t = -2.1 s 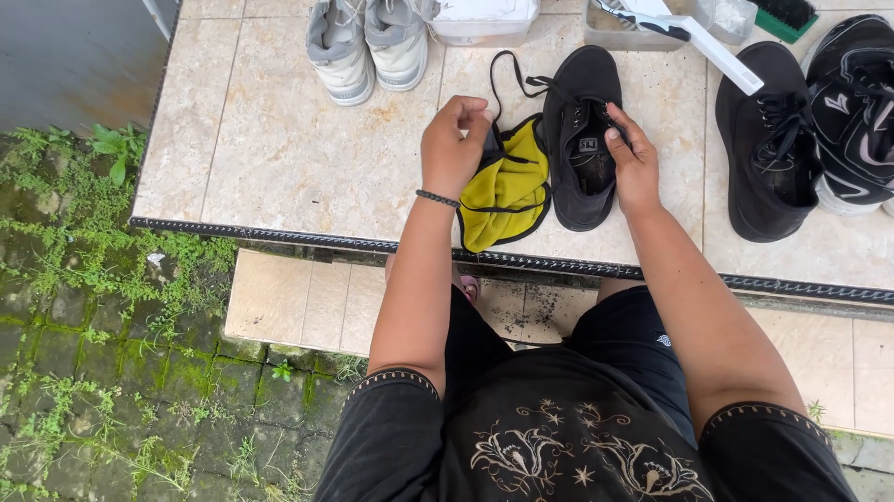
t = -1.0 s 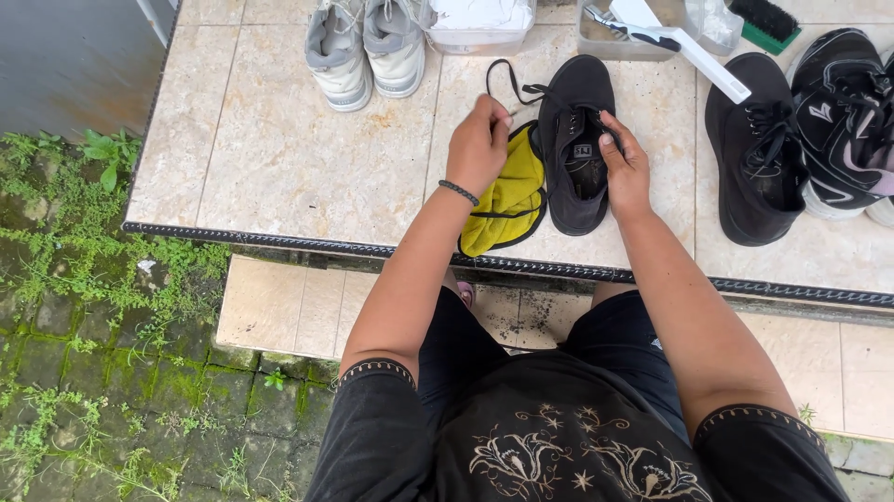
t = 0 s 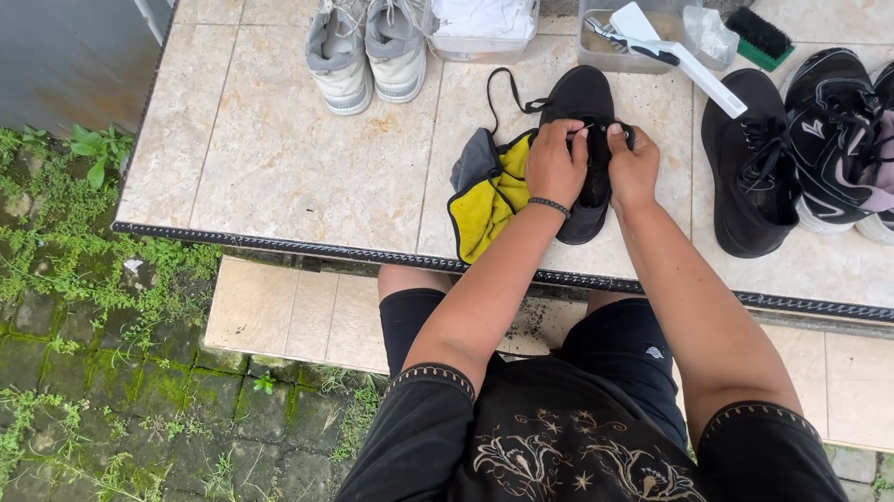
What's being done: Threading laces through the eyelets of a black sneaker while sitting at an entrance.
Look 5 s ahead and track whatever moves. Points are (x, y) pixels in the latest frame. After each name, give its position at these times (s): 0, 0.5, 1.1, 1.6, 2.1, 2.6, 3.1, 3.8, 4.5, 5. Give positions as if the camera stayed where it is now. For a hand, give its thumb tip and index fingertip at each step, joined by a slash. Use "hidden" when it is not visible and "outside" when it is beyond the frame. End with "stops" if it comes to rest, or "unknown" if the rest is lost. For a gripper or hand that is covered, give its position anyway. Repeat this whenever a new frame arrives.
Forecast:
black shoelace: (522, 103) (523, 102) (529, 105) (570, 119) (596, 132) (565, 130) (559, 135) (579, 138) (614, 128) (591, 133)
left hand: (581, 131)/(577, 126) (592, 132)/(588, 131) (593, 131)/(590, 132) (592, 133)/(588, 130) (568, 148)/(557, 127) (527, 130)/(530, 123) (509, 151)/(510, 128) (549, 158)/(555, 155) (572, 182)/(570, 167) (565, 167)/(553, 157)
right hand: (616, 123)/(604, 129) (619, 124)/(611, 126) (614, 124)/(607, 127) (603, 127)/(606, 120) (656, 122)/(658, 118) (627, 140)/(619, 147) (619, 125)/(619, 132) (619, 131)/(631, 124) (690, 96)/(689, 101) (621, 129)/(621, 127)

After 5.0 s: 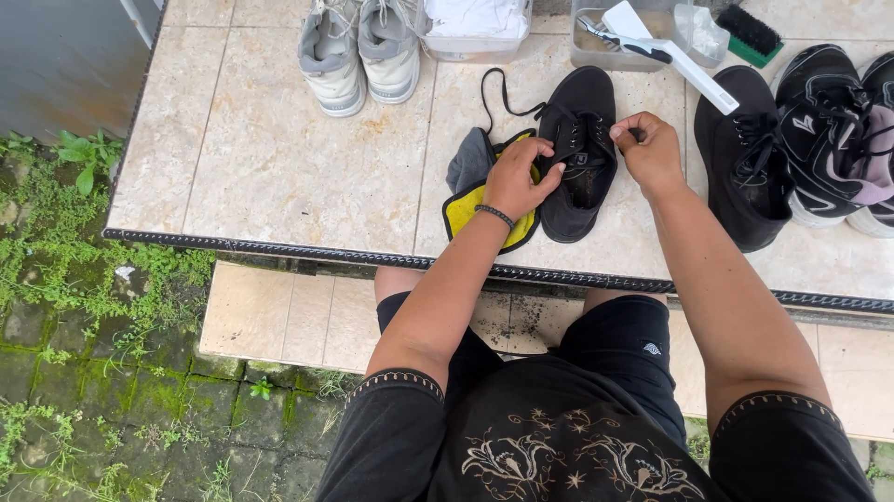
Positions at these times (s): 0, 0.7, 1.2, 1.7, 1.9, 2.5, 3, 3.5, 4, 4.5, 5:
black shoelace: (587, 131) (600, 124) (582, 128) (584, 125) (582, 124) (584, 124) (582, 124) (600, 126) (607, 124) (602, 131) (626, 113)
left hand: (562, 165)/(549, 156) (558, 166)/(550, 157) (559, 167)/(549, 158) (561, 158)/(551, 147) (572, 117)/(558, 117) (562, 121)/(562, 124) (565, 121)/(565, 122) (581, 112)/(577, 111) (551, 111)/(551, 104) (581, 150)/(572, 136) (577, 155)/(572, 140)
right hand: (616, 127)/(616, 125) (629, 124)/(631, 124) (602, 130)/(609, 119) (614, 122)/(612, 121) (609, 127)/(606, 126) (622, 126)/(614, 128) (622, 123)/(615, 126) (620, 109)/(615, 115) (643, 116)/(638, 117) (611, 110)/(608, 125) (651, 94)/(652, 110)

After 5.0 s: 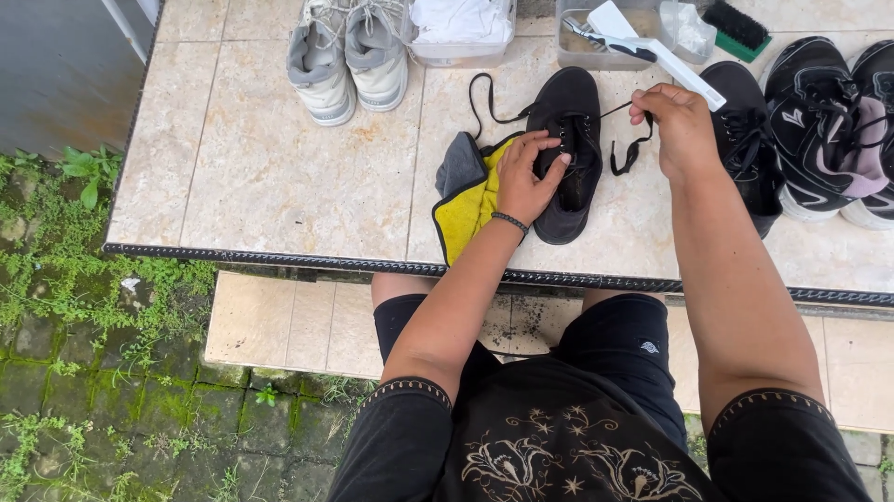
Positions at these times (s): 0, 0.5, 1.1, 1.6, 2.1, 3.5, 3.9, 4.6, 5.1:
black shoelace: (612, 114) (612, 116) (607, 114) (582, 126) (553, 98) (569, 119) (576, 125) (559, 134) (559, 141)
left hand: (565, 157)/(560, 143) (600, 128)/(616, 126) (576, 91)/(588, 82) (578, 102)/(593, 124) (516, 75)/(534, 100) (543, 124)/(538, 141) (512, 146)/(502, 165) (453, 132)/(451, 146) (461, 146)/(467, 151)
right hand: (636, 95)/(637, 111) (633, 103)/(628, 112) (634, 133)/(622, 139) (598, 117)/(595, 99) (576, 125)/(578, 113) (599, 106)/(597, 115) (658, 101)/(657, 108) (674, 140)/(669, 145) (670, 147)/(669, 160)

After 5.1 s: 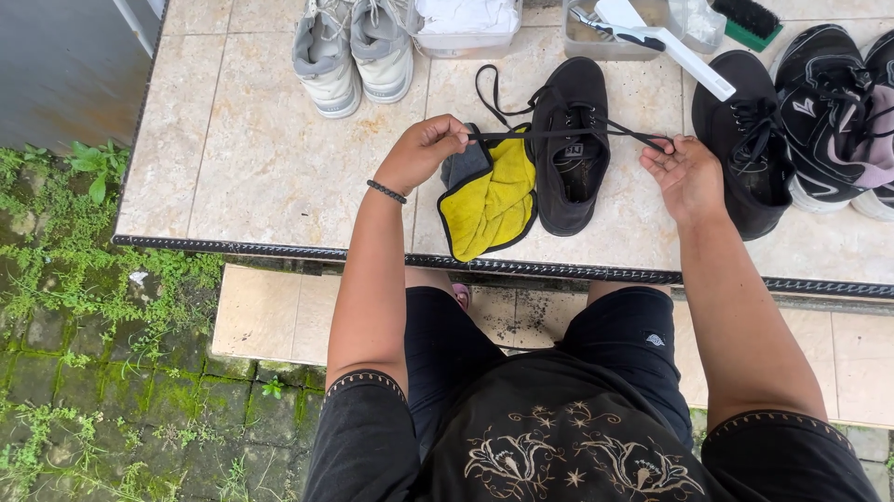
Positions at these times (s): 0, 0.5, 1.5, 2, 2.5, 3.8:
black shoelace: (564, 132) (572, 133) (614, 155) (619, 145) (565, 120) (561, 122)
left hand: (466, 138)/(472, 142) (523, 177)/(525, 176) (578, 172)/(559, 149) (560, 128)/(558, 121) (543, 123)/(547, 119) (553, 121)/(558, 120)
right hand: (677, 138)/(676, 151) (672, 145)/(676, 143) (668, 148)/(668, 145) (640, 90)/(641, 89) (581, 122)/(578, 119) (571, 129)/(574, 119)

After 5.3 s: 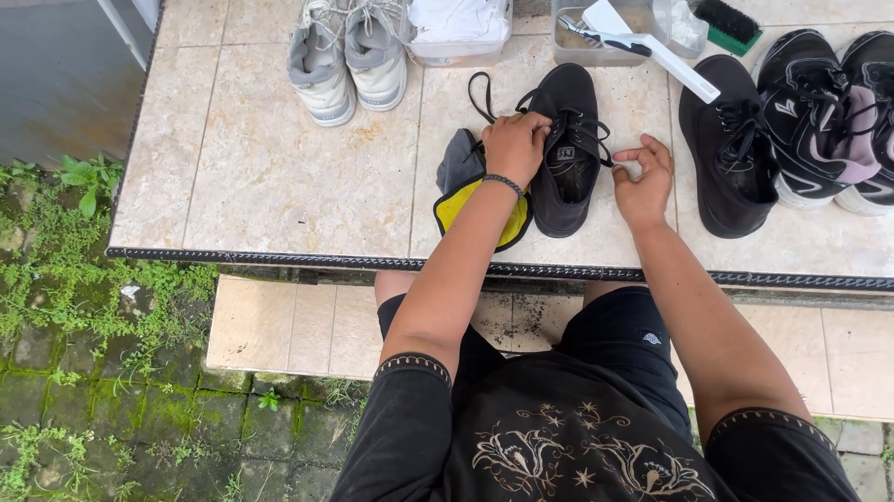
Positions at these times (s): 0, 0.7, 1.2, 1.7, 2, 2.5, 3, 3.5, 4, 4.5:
black shoelace: (556, 125) (495, 117) (489, 113) (492, 109) (491, 108) (487, 105) (487, 105) (487, 105) (487, 105) (496, 106)
left hand: (544, 125)/(544, 122) (450, 128)/(454, 127) (537, 130)/(545, 114) (490, 125)/(496, 120) (478, 125)/(479, 116) (532, 136)/(544, 128) (542, 133)/(541, 122) (562, 156)/(559, 141) (552, 158)/(558, 146) (558, 119)/(553, 109)
right hand: (617, 167)/(617, 161) (618, 168)/(618, 163) (618, 168)/(619, 163) (617, 168)/(617, 163) (619, 168)/(619, 164) (618, 169)/(618, 165) (619, 167)/(618, 163) (583, 158)/(594, 127) (602, 146)/(599, 132) (597, 149)/(595, 134)

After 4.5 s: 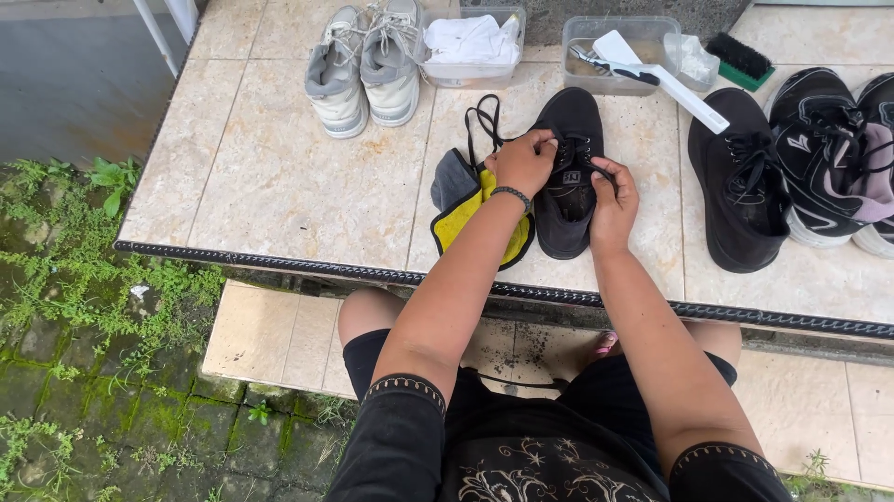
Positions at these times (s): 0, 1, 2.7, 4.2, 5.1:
black shoelace: (500, 128) (535, 105) (615, 83) (500, 149) (516, 156)
left hand: (558, 143)/(555, 134) (573, 94)/(578, 96) (507, 176)/(504, 144) (458, 41)/(469, 46) (572, 156)/(574, 153)
right hand: (596, 174)/(594, 159) (599, 172)/(595, 158) outside (584, 133)/(591, 105) (598, 146)/(594, 146)

